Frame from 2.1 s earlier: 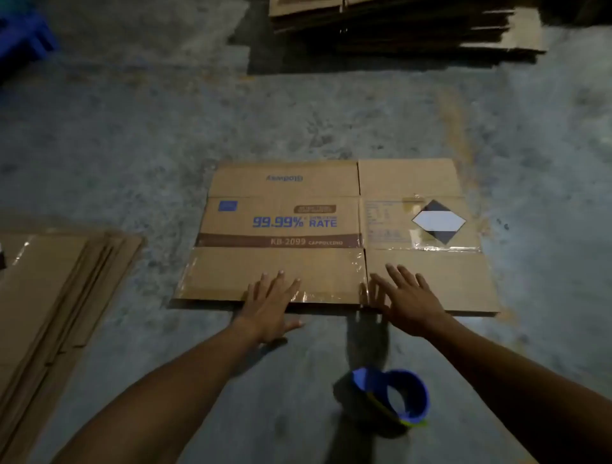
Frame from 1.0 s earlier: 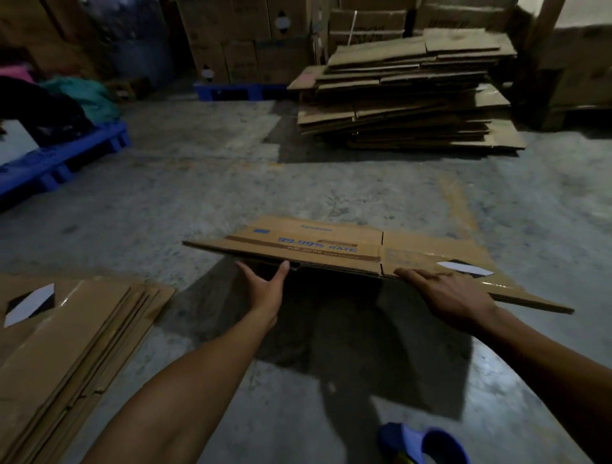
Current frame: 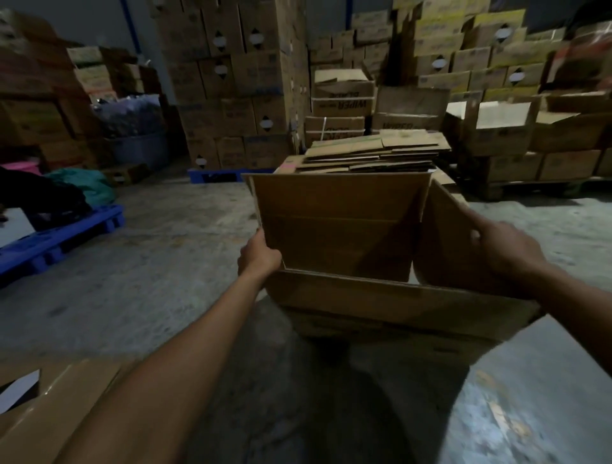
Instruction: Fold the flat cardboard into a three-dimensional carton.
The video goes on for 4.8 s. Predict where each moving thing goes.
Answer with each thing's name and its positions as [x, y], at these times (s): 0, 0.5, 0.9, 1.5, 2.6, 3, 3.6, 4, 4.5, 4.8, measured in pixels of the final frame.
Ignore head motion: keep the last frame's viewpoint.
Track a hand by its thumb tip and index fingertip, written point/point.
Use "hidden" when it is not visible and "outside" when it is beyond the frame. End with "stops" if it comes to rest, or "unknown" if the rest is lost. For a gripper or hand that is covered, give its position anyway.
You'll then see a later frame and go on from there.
brown printed cardboard carton: [382, 268] [375, 320] [350, 340] [355, 343] [341, 340] [345, 336] [345, 349] [344, 353] [345, 338] [349, 345]
left hand: [270, 256]/[265, 227] [298, 257]/[278, 249] [300, 303]/[286, 294] [409, 316]/[447, 286] [308, 297]/[288, 270] [307, 312]/[291, 291] [307, 312]/[291, 293] [269, 359]/[298, 346] [284, 276]/[268, 259] [284, 284]/[266, 273]
right hand: [471, 232]/[457, 197] [461, 240]/[463, 225] [441, 219]/[450, 218] [457, 237]/[444, 223] [377, 302]/[376, 289] [382, 228]/[383, 196] [367, 280]/[371, 278] [357, 264]/[380, 289] [384, 244]/[391, 253] [402, 280]/[410, 269]

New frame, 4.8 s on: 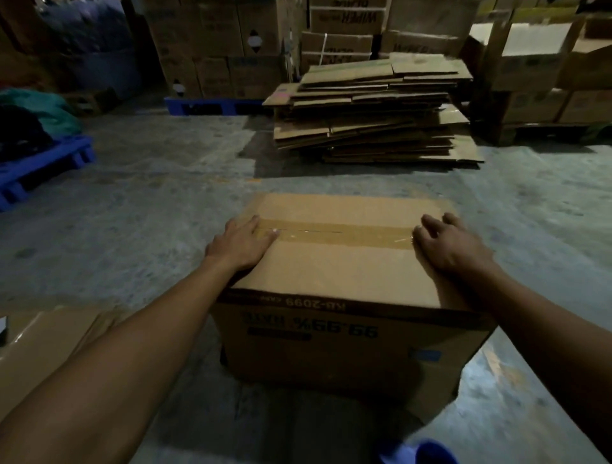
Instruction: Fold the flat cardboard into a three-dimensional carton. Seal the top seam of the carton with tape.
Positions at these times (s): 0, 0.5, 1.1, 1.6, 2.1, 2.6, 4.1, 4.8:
brown printed cardboard carton: [349, 297] [362, 301] [370, 307] [371, 300] [373, 302] [371, 315] [376, 309] [376, 309]
blue and yellow tape dispenser: [419, 453] [419, 453] [419, 453] [419, 453] [395, 463] [405, 262] [457, 253] [365, 204]
left hand: [277, 229]/[256, 216] [286, 244]/[257, 229] [304, 257]/[289, 232] [303, 251]/[288, 230] [302, 251]/[288, 231] [304, 247]/[293, 226] [396, 237]/[401, 241] [275, 197]/[279, 201]
right hand: [416, 228]/[425, 215] [432, 234]/[440, 219] [403, 279]/[390, 255] outside/[396, 458] outside/[387, 439] [410, 218]/[379, 214] [486, 216]/[428, 198] [356, 183]/[333, 161]

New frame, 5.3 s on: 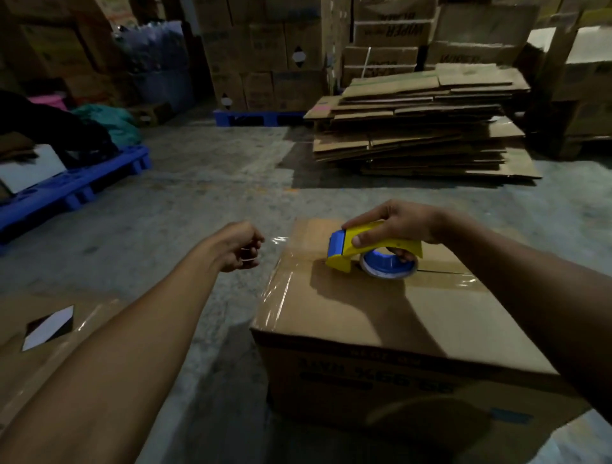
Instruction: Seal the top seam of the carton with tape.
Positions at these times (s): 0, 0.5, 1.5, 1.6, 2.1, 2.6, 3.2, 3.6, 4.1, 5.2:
brown printed cardboard carton: [411, 335] [411, 335] [411, 335] [418, 327] [427, 331] [428, 331] [409, 330] [389, 320] [387, 322] [367, 320]
blue and yellow tape dispenser: [375, 251] [383, 246] [382, 249] [383, 247] [446, 252] [447, 252] [511, 260] [566, 295] [548, 316] [510, 312]
left hand: [260, 241]/[263, 240] [270, 251]/[275, 251] [311, 230]/[308, 207] [325, 250]/[323, 229] [328, 254]/[325, 232] [374, 262]/[376, 238] [445, 267]/[439, 242] [427, 286]/[421, 257] [435, 302]/[426, 272] [421, 309]/[406, 275]
right hand: [356, 237]/[343, 222] [360, 236]/[346, 222] [358, 235]/[346, 226] [360, 234]/[348, 229] [425, 241]/[408, 232] [428, 243]/[410, 233] [484, 254]/[463, 243] [539, 290]/[514, 273] [524, 314]/[502, 297] [484, 313]/[469, 298]

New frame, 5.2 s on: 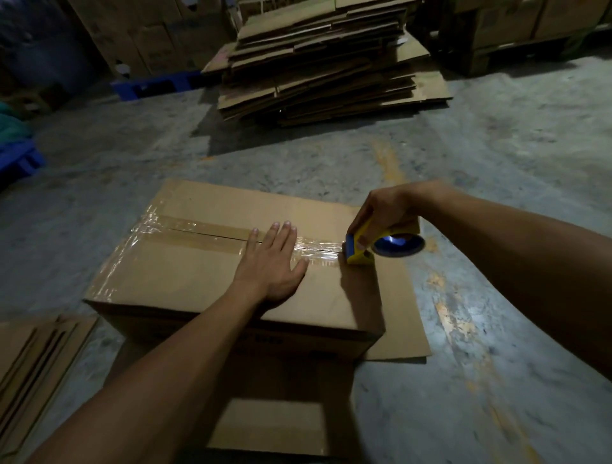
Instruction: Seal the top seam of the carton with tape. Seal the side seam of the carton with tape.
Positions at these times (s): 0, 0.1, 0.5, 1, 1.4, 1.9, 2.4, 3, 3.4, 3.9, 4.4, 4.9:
brown printed cardboard carton: [249, 282] [247, 283] [249, 284] [252, 295] [250, 296] [245, 295] [213, 368] [254, 356] stops
blue and yellow tape dispenser: [385, 240] [382, 241] [387, 241] [396, 253] [400, 251] [423, 295] [401, 263] [353, 254] [343, 247] [345, 250] [342, 295] [321, 274]
left hand: [304, 257]/[292, 225] [304, 258]/[291, 225] [328, 259]/[322, 227] [313, 270]/[315, 241] [313, 271]/[317, 244] [355, 274]/[363, 269] [335, 291]/[336, 289] [289, 208]/[308, 242] [291, 222]/[295, 228] [297, 229]/[301, 237] [302, 227]/[301, 233] [297, 222]/[294, 229]
right hand: [356, 247]/[350, 234] [353, 247]/[347, 234] [358, 246]/[352, 234] [372, 247]/[359, 236] [374, 252]/[361, 239] [394, 294]/[391, 279] [367, 245]/[371, 235] [342, 225]/[331, 205] [335, 208]/[322, 190] [333, 215]/[323, 194] [320, 265]/[324, 247] [298, 250]/[307, 232]

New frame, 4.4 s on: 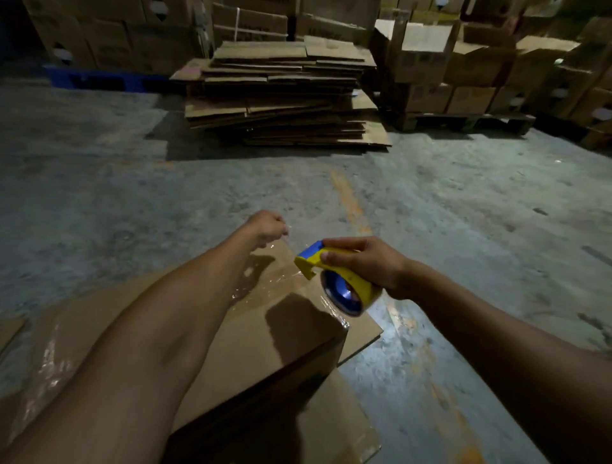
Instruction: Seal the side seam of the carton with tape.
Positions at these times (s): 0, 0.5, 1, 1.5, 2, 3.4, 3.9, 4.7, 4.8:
brown printed cardboard carton: [225, 359] [225, 359] [229, 346] [227, 345] [211, 352] [192, 361] [196, 349] [206, 378] [215, 373]
blue and yellow tape dispenser: [337, 278] [310, 266] [299, 262] [301, 268] [340, 324] [412, 399] [408, 355] [240, 288] [233, 283]
left hand: [288, 228]/[288, 233] [277, 226]/[274, 232] [273, 228]/[272, 233] [277, 225]/[277, 233] [280, 233]/[280, 232] [348, 346]/[351, 327] [353, 325]/[347, 314] [152, 454]/[182, 383] [175, 435]/[200, 368]
right hand: [323, 251]/[320, 240] [293, 243]/[297, 231] [284, 239]/[289, 228] [286, 242]/[292, 235] [320, 292]/[321, 283] [389, 364]/[394, 360] [383, 324]/[391, 318] [214, 267]/[228, 242] [210, 263]/[222, 239]

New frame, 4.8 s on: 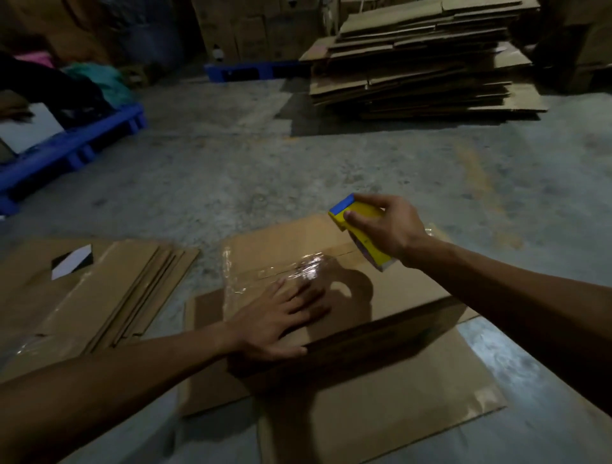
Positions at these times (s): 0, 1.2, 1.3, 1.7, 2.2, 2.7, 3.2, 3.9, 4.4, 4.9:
brown printed cardboard carton: [339, 306] [386, 276] [378, 277] [378, 277] [378, 277] [378, 277] [378, 277] [385, 273] [387, 272] [373, 250]
blue and yellow tape dispenser: [363, 231] [437, 230] [436, 244] [428, 249] [411, 293] [388, 294] [389, 294] [389, 297] [455, 315] [424, 298]
left hand: [306, 346]/[327, 300] [344, 270]/[346, 256] [350, 246]/[346, 258] [371, 238]/[378, 242] [289, 260]/[296, 267] [284, 263]/[287, 270] [291, 270]/[283, 254] [339, 279]/[346, 254] [372, 287]/[379, 259] [353, 267]/[363, 245]
right hand: [347, 209]/[356, 191] [434, 200]/[419, 184] [433, 211]/[414, 198] [424, 218]/[402, 205] [395, 276]/[376, 261] [367, 279]/[352, 262] [365, 280]/[352, 266] [363, 280]/[354, 267] [424, 297]/[408, 283] [400, 282]/[388, 267]

